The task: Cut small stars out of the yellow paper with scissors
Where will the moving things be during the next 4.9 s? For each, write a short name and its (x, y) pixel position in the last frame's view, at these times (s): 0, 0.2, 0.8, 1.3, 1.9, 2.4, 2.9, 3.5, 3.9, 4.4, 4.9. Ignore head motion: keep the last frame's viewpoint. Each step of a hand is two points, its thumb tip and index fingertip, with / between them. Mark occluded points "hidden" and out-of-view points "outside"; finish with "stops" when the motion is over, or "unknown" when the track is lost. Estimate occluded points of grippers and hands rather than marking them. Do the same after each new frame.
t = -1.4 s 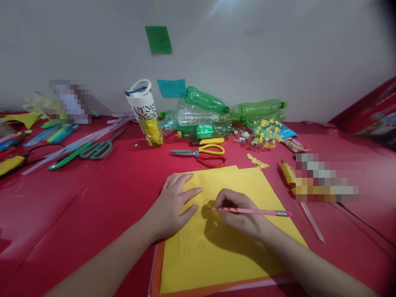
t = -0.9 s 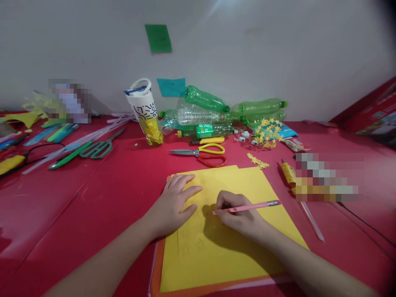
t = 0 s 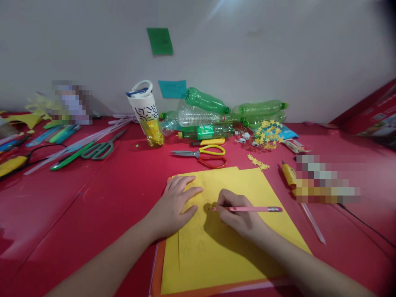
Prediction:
pink pencil: (247, 209) (247, 208) (246, 208) (243, 214) (249, 214) (252, 212) (249, 221) (255, 205) (246, 193) (257, 183) (232, 217)
yellow paper with pencilled stars: (212, 220) (212, 220) (212, 220) (212, 220) (212, 220) (212, 220) (212, 220) (212, 220) (212, 219) (213, 208) (206, 192)
left hand: (196, 205)/(203, 191) (196, 205)/(203, 191) (204, 223)/(204, 191) (205, 222)/(204, 192) (204, 224)/(204, 191) (204, 223)/(203, 190) (205, 222)/(204, 191) (204, 223)/(204, 191) (202, 223)/(203, 189) (203, 225)/(206, 194) (202, 211)/(203, 186)
right hand: (220, 209)/(224, 212) (223, 212)/(226, 213) (223, 215)/(228, 216) (215, 214)/(219, 218) (222, 214)/(225, 216) (225, 213)/(229, 215) (220, 219)/(223, 222) (232, 186)/(229, 185) (239, 184)/(238, 176) (251, 169)/(251, 167) (214, 204)/(210, 198)

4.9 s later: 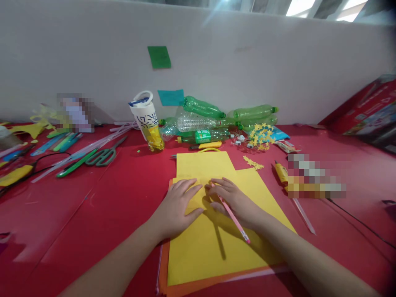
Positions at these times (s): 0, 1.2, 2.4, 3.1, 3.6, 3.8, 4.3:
pink pencil: (230, 213) (239, 197) (243, 196) (238, 200) (241, 200) stops
right hand: (214, 202)/(209, 197) (217, 198)/(217, 201) (220, 198)/(222, 201) (214, 199)/(214, 202) (217, 197)/(219, 201) (219, 197)/(221, 201) (221, 198)/(222, 201)

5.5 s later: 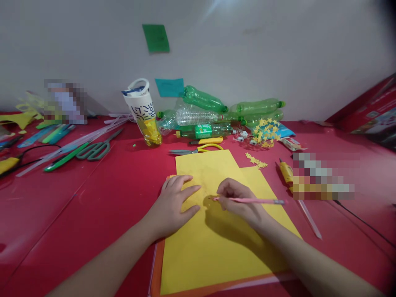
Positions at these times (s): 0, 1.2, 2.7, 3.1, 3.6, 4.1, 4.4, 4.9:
pink pencil: (249, 200) (244, 199) (241, 202) (244, 201) (247, 200) (246, 208) (245, 210) (252, 196)
left hand: (198, 206)/(201, 188) (194, 210)/(204, 195) (195, 211)/(204, 196) (194, 211)/(204, 196) (194, 210)/(205, 195) (195, 210)/(205, 195) (195, 209)/(204, 196) (183, 190)/(189, 176)
right hand: (219, 198)/(221, 198) (218, 200)/(220, 205) (214, 206)/(216, 210) (218, 205)/(221, 208) (221, 203)/(224, 206) (219, 211)/(221, 213) (218, 212)/(219, 216) (236, 178)/(231, 175)

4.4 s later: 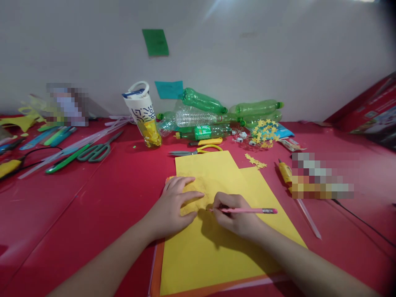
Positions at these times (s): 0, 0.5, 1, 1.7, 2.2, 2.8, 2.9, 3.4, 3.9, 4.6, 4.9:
pink pencil: (244, 210) (251, 196) (243, 185) (206, 163) hidden hidden hidden hidden hidden hidden hidden
scissors with red and yellow handles: (196, 152) (196, 152) (196, 152) (196, 152) (197, 153) (223, 136) (246, 132) (239, 154) (248, 156) (216, 197) (216, 199)
yellow paper with pencilled stars: (207, 191) (207, 191) (211, 192) (211, 214) (206, 211) (199, 208) (200, 203) (201, 197) (175, 150) (157, 142) (157, 140)
left hand: (195, 210)/(204, 197) (182, 191)/(188, 177) (180, 187)/(183, 171) (177, 209)/(190, 190) (182, 204)/(178, 176) (174, 188)/(176, 182) (176, 192)/(175, 182) (172, 186)/(173, 172) (169, 169)/(171, 163) (154, 167)/(156, 167) (153, 164)/(155, 161)
right hand: (217, 213)/(218, 217) (235, 179)/(230, 176) (238, 178)/(238, 171) (226, 160)/(222, 163) (209, 156)/(210, 150) (230, 152)/(227, 144) (242, 151)/(239, 140) (232, 170)/(244, 167) (240, 168)/(250, 168) (211, 211)/(226, 217) (210, 206)/(224, 216)

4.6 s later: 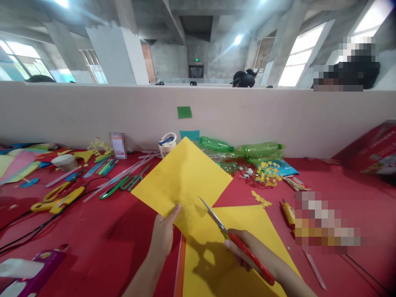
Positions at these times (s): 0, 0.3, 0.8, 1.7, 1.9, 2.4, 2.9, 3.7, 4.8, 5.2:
scissors with red and yellow handles: (226, 233) (226, 234) (223, 234) (224, 235) (223, 235) (223, 234) (223, 235) (225, 230) (218, 225) (214, 247)
yellow paper with pencilled stars: (184, 183) (184, 182) (187, 187) (190, 196) (190, 202) (195, 208) (196, 214) (203, 229) (203, 234) (193, 236)
plain yellow paper offcut: hidden hidden hidden hidden hidden hidden hidden hidden (237, 217) (225, 218)
left hand: (183, 204)/(182, 203) (183, 203)/(181, 198) (186, 207)/(185, 202) (194, 214)/(194, 209) (194, 215)/(194, 207) (187, 211)/(189, 203) (190, 210)/(190, 201) (201, 218)/(202, 212) (202, 218)/(209, 215) (196, 217)/(204, 220)
right hand: (222, 245)/(234, 252) (221, 240)/(232, 251) (219, 240)/(227, 252) (217, 239)/(225, 253) (216, 240)/(224, 254) (216, 239)/(224, 254) (216, 237)/(223, 255) (220, 233)/(223, 252) (223, 236)/(216, 232) (231, 219)/(231, 202)

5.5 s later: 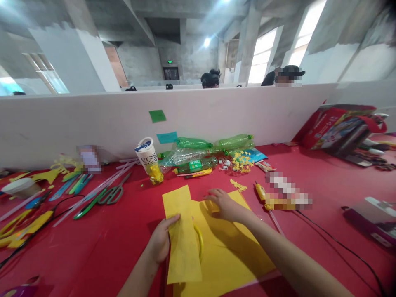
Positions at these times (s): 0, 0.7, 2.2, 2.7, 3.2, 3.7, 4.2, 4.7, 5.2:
scissors with red and yellow handles: (199, 238) (199, 238) hidden (224, 193) (234, 180) (224, 189) (212, 210) stops
yellow paper with pencilled stars: (183, 233) (192, 246) (200, 211) (199, 222) (191, 217) (178, 199) (160, 197) (164, 199) (164, 198)
plain yellow paper offcut: (213, 219) (224, 226) hidden hidden hidden hidden hidden hidden hidden
stack of yellow and orange paper: (225, 250) (226, 251) (126, 241) stops
left hand: (183, 216)/(190, 217) (193, 225)/(195, 222) (194, 197)/(200, 197) (199, 207)/(199, 206) (199, 210)/(208, 229) (198, 195)/(202, 210) (184, 184)/(190, 196) (189, 186)/(195, 201) (187, 186)/(194, 200)
right hand: (214, 217)/(206, 201) (212, 206)/(211, 201) unknown

